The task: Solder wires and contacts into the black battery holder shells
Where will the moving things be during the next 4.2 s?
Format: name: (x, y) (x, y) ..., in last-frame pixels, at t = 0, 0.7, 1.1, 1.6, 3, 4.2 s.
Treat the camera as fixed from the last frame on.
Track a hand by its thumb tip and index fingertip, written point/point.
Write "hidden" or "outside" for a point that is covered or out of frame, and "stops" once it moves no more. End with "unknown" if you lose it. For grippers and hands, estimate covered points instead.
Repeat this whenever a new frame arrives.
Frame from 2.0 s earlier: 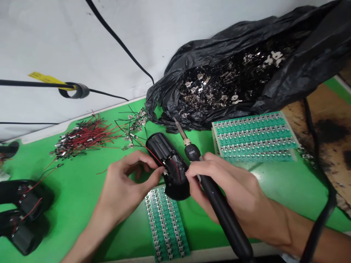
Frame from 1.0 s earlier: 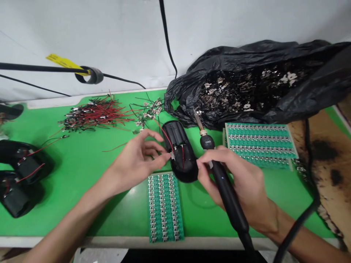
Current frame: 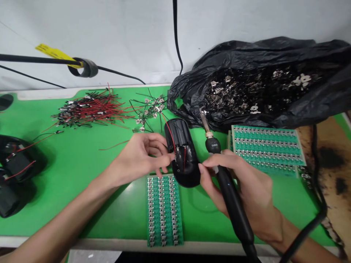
black battery holder shell: (183, 153) (180, 154) (180, 152) (180, 151) (174, 155) (174, 160)
left hand: (183, 167)/(168, 153) (185, 166)/(166, 155) (181, 166)/(166, 154) (180, 160)/(165, 142) (175, 160)/(149, 117) (170, 174)/(158, 117)
right hand: (204, 169)/(203, 168) (201, 170)/(200, 170) (203, 169)/(200, 168) (203, 170)/(199, 173) (204, 162)/(204, 169) (205, 164)/(204, 171)

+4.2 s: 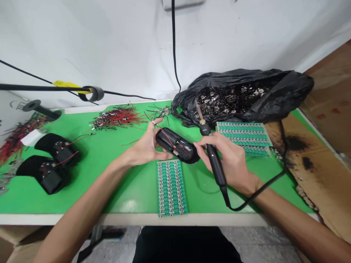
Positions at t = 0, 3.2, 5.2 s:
black soldering iron: (213, 153) (219, 170) (235, 127)
black battery holder shell: (177, 145) (116, 256) hidden
black battery holder shell: (43, 174) (43, 174) (29, 196)
left hand: (175, 156)/(165, 120) outside/(82, 250) (9, 176)/(20, 180)
right hand: (199, 145)/(197, 146) (205, 159)/(196, 157) (215, 121)/(210, 112)

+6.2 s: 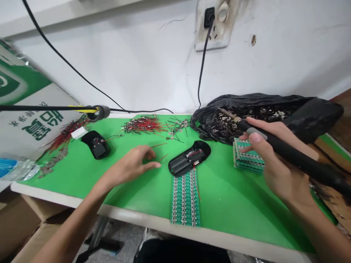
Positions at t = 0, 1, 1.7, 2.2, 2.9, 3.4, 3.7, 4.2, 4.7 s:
black soldering iron: (277, 146) hidden (267, 162) (264, 155) (247, 153) (255, 157) (260, 157) (266, 156) (256, 178)
black battery holder shell: (189, 159) (189, 159) (189, 159) (192, 154) (188, 151) (188, 151) (189, 151) (191, 150) (192, 153)
loose red wire pieces: (161, 155) (63, 168) hidden hidden hidden hidden hidden hidden hidden
small wired switch board: (196, 163) (196, 163) (196, 163) (196, 159) (190, 152) (189, 154) (189, 155) (191, 155) (186, 155)
left hand: (161, 162)/(154, 158) (76, 167)/(66, 164) (159, 176)/(159, 163) (186, 163)/(187, 149) (178, 157)/(184, 154) (178, 157)/(184, 157) (179, 160)/(184, 161) (188, 159)/(186, 163) (185, 160)/(183, 163)

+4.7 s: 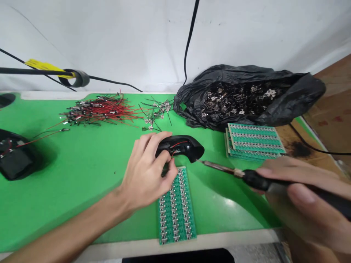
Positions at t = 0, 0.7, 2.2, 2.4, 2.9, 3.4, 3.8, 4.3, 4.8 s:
black soldering iron: (280, 187) (210, 150) (213, 157) (212, 156) (209, 158) (208, 158) (258, 188) (274, 224) (271, 220)
small wired switch board: (172, 151) (178, 159) (179, 160) (179, 158) (183, 165) stops
left hand: (171, 158)/(169, 163) (170, 155)/(171, 162) (170, 164)/(171, 174) (170, 163)/(170, 175) (177, 170)/(174, 179) (179, 169)/(168, 182) (176, 166)/(179, 165) (174, 167)/(177, 168) (174, 168)/(180, 173)
right hand: (278, 182)/(254, 171) (188, 163)/(196, 151) (195, 166)/(196, 156) (198, 164)/(194, 157) (196, 161)/(190, 158) (201, 158)/(192, 157) (218, 181)/(224, 176) (328, 254)/(246, 184) (252, 204)/(240, 184)

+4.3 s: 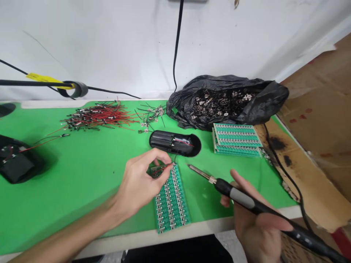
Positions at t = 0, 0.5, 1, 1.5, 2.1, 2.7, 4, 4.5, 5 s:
black soldering iron: (250, 203) (247, 199) (248, 204) (239, 203) (240, 208) (253, 204) hidden (245, 201) (247, 204)
small wired switch board: (173, 164) (175, 162) (177, 164) (176, 164) (178, 164) (174, 166) (186, 165) stops
left hand: (168, 164)/(170, 164) (168, 165)/(173, 168) (169, 170)/(177, 174) (169, 172)/(177, 175) (170, 175)/(179, 179) (175, 169)/(177, 163) (175, 176)/(183, 170) (178, 173)/(185, 169) (179, 173)/(186, 168)
right hand: (285, 217)/(230, 174) (232, 188)/(223, 173) (227, 188)/(221, 181) (217, 195)/(213, 184) (226, 198)/(220, 189) (240, 192)/(232, 183) unknown

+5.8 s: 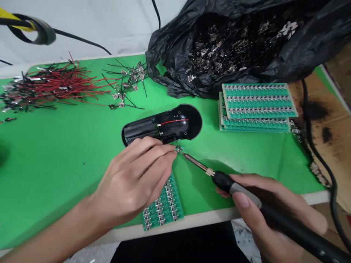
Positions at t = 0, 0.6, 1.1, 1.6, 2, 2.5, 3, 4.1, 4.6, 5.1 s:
black soldering iron: (261, 206) (258, 204) (257, 206) (254, 210) (254, 211) (259, 214) (260, 213) (257, 211) (261, 204) (261, 195)
right hand: (228, 187)/(230, 181) (228, 188)/(230, 179) (226, 190)/(227, 179) (224, 193)/(226, 182) (224, 193)/(225, 183) (229, 194)/(230, 186) (228, 192)/(231, 184) (227, 192)/(227, 184) (240, 189)/(234, 182) (236, 178)/(229, 172)

